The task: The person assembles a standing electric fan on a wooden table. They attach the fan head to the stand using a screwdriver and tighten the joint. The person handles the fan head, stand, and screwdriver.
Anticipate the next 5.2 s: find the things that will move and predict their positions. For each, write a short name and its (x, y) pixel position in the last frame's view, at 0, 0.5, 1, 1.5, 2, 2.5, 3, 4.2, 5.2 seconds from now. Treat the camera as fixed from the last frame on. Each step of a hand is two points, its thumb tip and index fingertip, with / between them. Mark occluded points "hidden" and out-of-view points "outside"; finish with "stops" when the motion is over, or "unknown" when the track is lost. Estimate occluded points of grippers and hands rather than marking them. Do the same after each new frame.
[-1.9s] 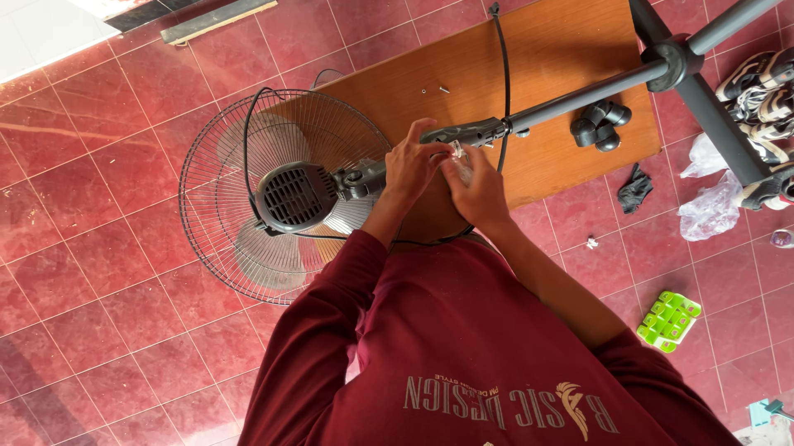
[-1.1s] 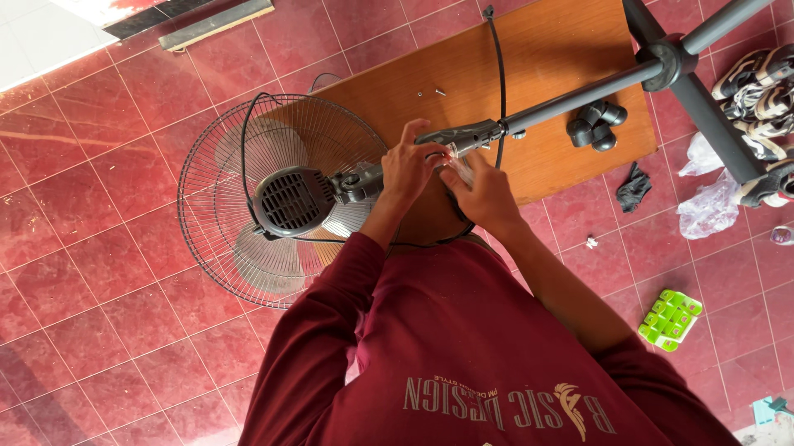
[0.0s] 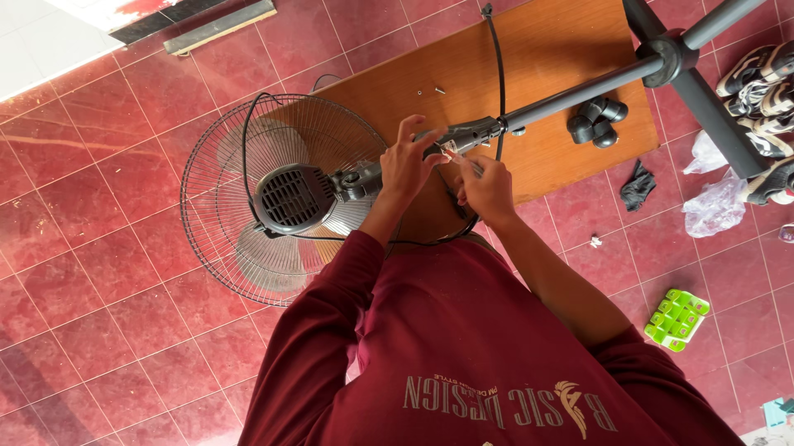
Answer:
clear-handled screwdriver: (462, 161) (462, 163) (462, 160) (460, 159) (460, 157) (467, 164) (479, 159) (484, 162) (503, 168)
left hand: (445, 161)/(442, 135) (446, 156)/(442, 151) (438, 152)/(429, 132) (435, 150)/(428, 134) (434, 150)/(428, 132) (439, 154)/(428, 130) (427, 183)/(419, 139) (427, 177)/(420, 144) (427, 169)/(428, 133)
right hand: (459, 159)/(456, 170) (453, 165)/(465, 147) (467, 161)/(467, 156) (459, 165)/(459, 156) (457, 157)/(464, 146) (464, 166)/(471, 159) (475, 168)/(486, 155) (485, 169)/(493, 162) (524, 179)/(524, 180)

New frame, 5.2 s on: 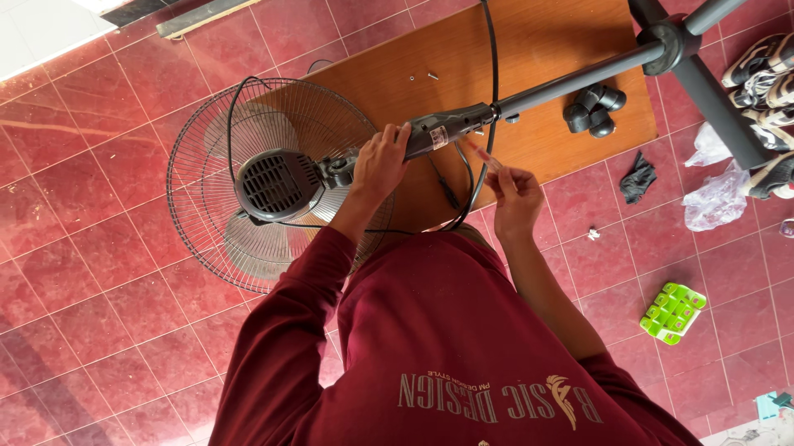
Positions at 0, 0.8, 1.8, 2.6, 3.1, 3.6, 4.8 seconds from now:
clear-handled screwdriver: (484, 157) (460, 174) (455, 166) (449, 167) (449, 167) (446, 168) (453, 167)
left hand: (408, 158)/(408, 120) (406, 161)/(404, 128) (405, 163)/(394, 128) (393, 162)/(390, 148) stops
right hand: (505, 169)/(506, 170) (473, 188)/(478, 182) (461, 158)/(445, 161) (456, 155)/(449, 169) (455, 160)/(448, 165) (446, 162)/(453, 177) (452, 155)/(449, 163)

